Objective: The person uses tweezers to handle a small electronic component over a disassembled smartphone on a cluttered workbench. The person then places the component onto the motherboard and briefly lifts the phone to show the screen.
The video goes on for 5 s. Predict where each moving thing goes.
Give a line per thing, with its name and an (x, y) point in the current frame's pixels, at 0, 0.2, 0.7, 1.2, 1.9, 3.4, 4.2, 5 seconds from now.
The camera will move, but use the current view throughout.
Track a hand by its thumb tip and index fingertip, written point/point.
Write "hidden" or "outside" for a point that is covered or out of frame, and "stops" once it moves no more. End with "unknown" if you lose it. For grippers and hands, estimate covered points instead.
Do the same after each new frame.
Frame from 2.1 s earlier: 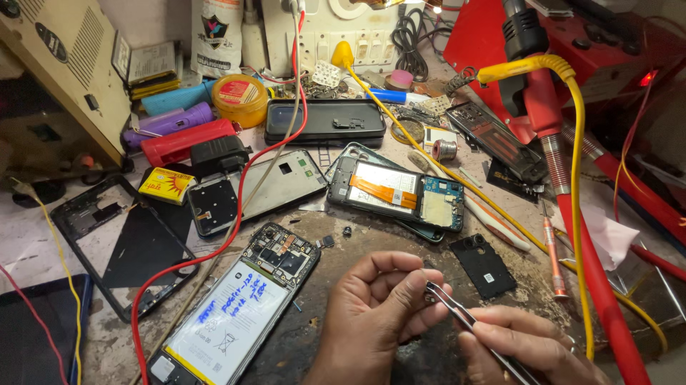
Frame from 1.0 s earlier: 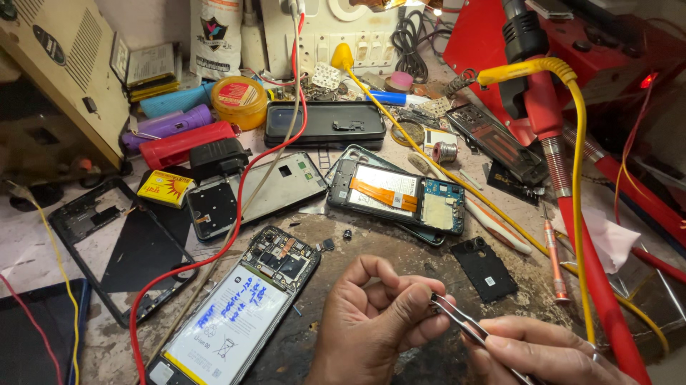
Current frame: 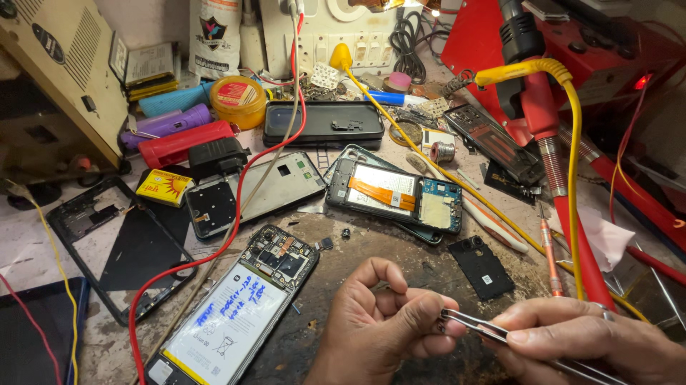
curved metal tweezers: (525, 343) (534, 345) (512, 338) (487, 341) (486, 346) (517, 349) (535, 341) (475, 343)
small black phone camera module: (443, 318) (444, 320) (432, 293) (428, 292) (429, 298) (436, 319) (429, 304) (424, 296)
left hand: (427, 295)/(402, 282) (429, 299)/(402, 284) (414, 284)/(394, 272) (412, 281)/(391, 270) (415, 285)/(391, 277) (424, 294)/(399, 282) (411, 280)/(391, 269) (407, 275)/(391, 269)
right hand: (521, 362)/(524, 334) (549, 369)/(531, 340) (500, 352)/(525, 332) (472, 344)/(503, 332) (469, 337)/(500, 331) outside/(528, 363) (559, 383)/(541, 353) (475, 358)/(470, 339)

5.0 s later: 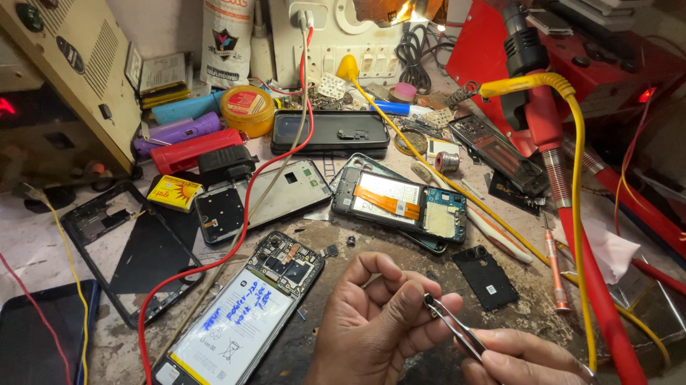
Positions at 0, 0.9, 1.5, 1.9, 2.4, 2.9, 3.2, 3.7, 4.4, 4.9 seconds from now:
curved metal tweezers: (480, 352) (505, 357) (531, 351) (512, 358) (487, 349) (469, 348) (484, 347) (435, 348) (431, 355) (451, 358)
small black phone camera module: (430, 303) (437, 318) (432, 304) (427, 303) (411, 301) (389, 325) (378, 324) (384, 323) (385, 326) (381, 317)
left hand: (414, 282)/(398, 275) (420, 293)/(393, 284) (410, 280)/(395, 274) (414, 283)/(397, 274) (401, 305)/(375, 281) (383, 338)/(386, 305) (374, 341)/(379, 306) (383, 337)/(377, 309) (381, 341)/(378, 314) (383, 330)/(380, 307)
right hand: (480, 367)/(475, 347) outside/(513, 364) (545, 370)/(526, 334) (463, 294)/(451, 273) (425, 309)/(417, 286) (411, 319)/(418, 301) (482, 307)/(485, 289) (469, 345)/(466, 325) (465, 355)/(457, 335) (465, 353)/(452, 334)

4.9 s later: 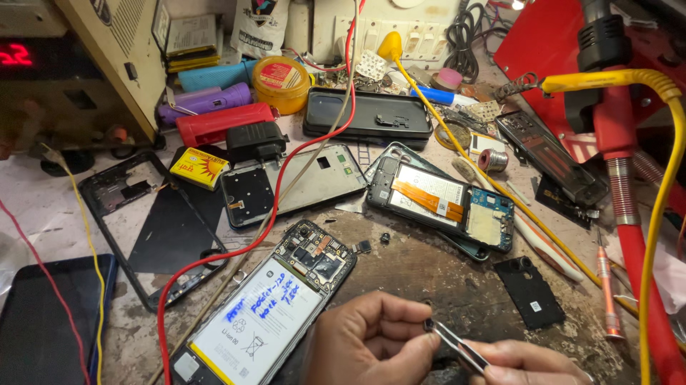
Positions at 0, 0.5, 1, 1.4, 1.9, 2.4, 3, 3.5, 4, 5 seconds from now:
curved metal tweezers: (482, 366) (512, 348) (522, 333) (514, 334) (505, 324) (507, 327) (525, 330) (492, 340) (500, 338) (553, 345)
small black phone camera module: (429, 324) (436, 290) (440, 280) (443, 274) (441, 274) (441, 275) (445, 283) (439, 277) (441, 280) (453, 300)
left hand: (433, 339)/(426, 313) (440, 302)/(435, 286) (444, 296)/(439, 279) (447, 289)/(439, 269) (444, 289)/(439, 274) (444, 287)/(437, 275) (443, 298)/(442, 284) (443, 290)/(437, 274) (445, 292)/(439, 278) (447, 316)/(450, 298)
right hand: (499, 362)/(485, 341) (481, 336)/(498, 331) (479, 315)/(493, 305) (481, 315)/(496, 301) (479, 322)/(496, 302) (479, 321)/(494, 306) (488, 328)/(497, 307) (466, 326)/(489, 317) (469, 325)/(488, 314) (509, 339)/(499, 304)

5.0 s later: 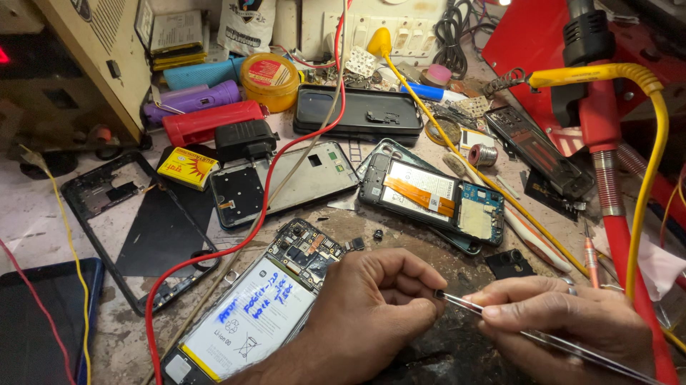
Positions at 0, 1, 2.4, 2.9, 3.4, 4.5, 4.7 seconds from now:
curved metal tweezers: (536, 335) (507, 328) (521, 343) (535, 348) (547, 352) (535, 355) (547, 359)
small black phone camera module: (439, 294) (450, 276) (454, 297) (463, 309) (472, 319) (475, 317) (480, 326)
left hand: (434, 309)/(436, 292) (440, 282)/(442, 272) (454, 308)/(445, 288) (461, 321)/(450, 299) (473, 335)/(456, 314) (464, 329)/(459, 315) (466, 335)/(464, 323)
right hand: (494, 331)/(484, 297) (490, 326)/(511, 309) (499, 334)/(520, 314) (518, 354)/(525, 331) (536, 344)/(508, 352) (539, 343)/(514, 352) (542, 351)/(510, 353)

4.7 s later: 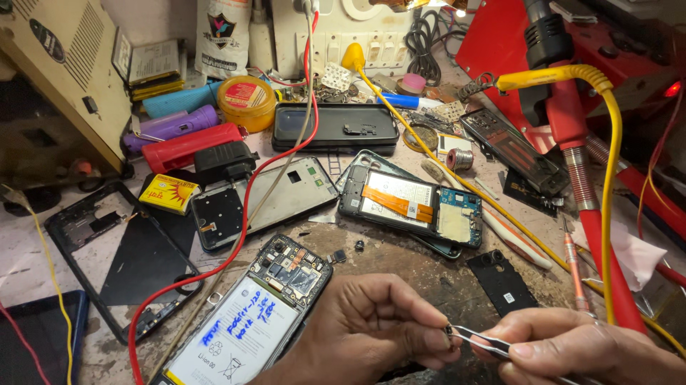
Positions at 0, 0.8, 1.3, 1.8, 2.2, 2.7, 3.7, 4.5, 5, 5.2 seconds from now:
curved metal tweezers: (524, 357) (548, 359) (564, 359) (581, 320) (505, 329) (488, 341) (495, 333) (504, 333) (509, 332) (508, 329)
small black phone camera module: (449, 329) (449, 337) (456, 348) (432, 292) (420, 273) (422, 278) (413, 278) (419, 280) stops
left hand: (436, 340)/(434, 328) (435, 339)/(437, 330) (439, 347)/(444, 338) (419, 292)/(414, 281) (410, 282)/(405, 269) (412, 295)/(409, 284) (400, 289)/(406, 288) (399, 292)/(411, 291) (407, 287)/(411, 289) (411, 286)/(411, 286)
right hand: (518, 350)/(490, 354) (539, 347)/(500, 345) (533, 355)/(499, 329) (518, 336)/(531, 323) (477, 321)/(492, 310) (462, 324)/(486, 314) (470, 325)/(482, 316) (476, 321)/(486, 313) stops

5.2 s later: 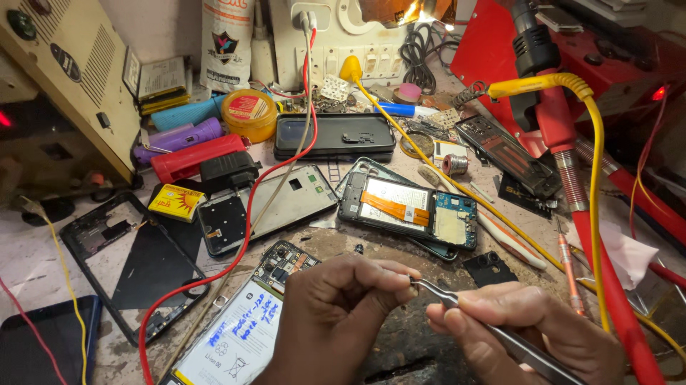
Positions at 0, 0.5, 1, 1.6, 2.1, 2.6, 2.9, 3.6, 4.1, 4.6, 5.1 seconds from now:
curved metal tweezers: (495, 328) (511, 336) (510, 337) (529, 347) (552, 347) (497, 334) (484, 339) (485, 342) (497, 345) (513, 352) (533, 364)
small black phone camera module: (413, 281) (420, 291) (421, 300) (427, 315) (438, 340) (415, 285) (418, 283) (418, 297) (427, 311) (431, 329) (442, 351)
left hand: (402, 290)/(403, 289) (405, 300)/(405, 288) (408, 297)/(415, 291) (411, 307)/(421, 301) (424, 328)/(434, 323) (400, 290)/(400, 275) (404, 300)/(401, 285) (415, 306)/(399, 283) (423, 320)/(399, 301) (425, 341)/(402, 306) (422, 362)/(410, 316)
right hand: (468, 320)/(473, 311) (472, 327)/(485, 318) (478, 351)/(486, 326) (513, 333)/(495, 311) (537, 373)/(522, 363) (479, 332)/(487, 310) (465, 333)/(480, 320) (468, 342)/(484, 322) (495, 369)/(496, 333) (546, 375)/(529, 351) (539, 359)/(510, 341)

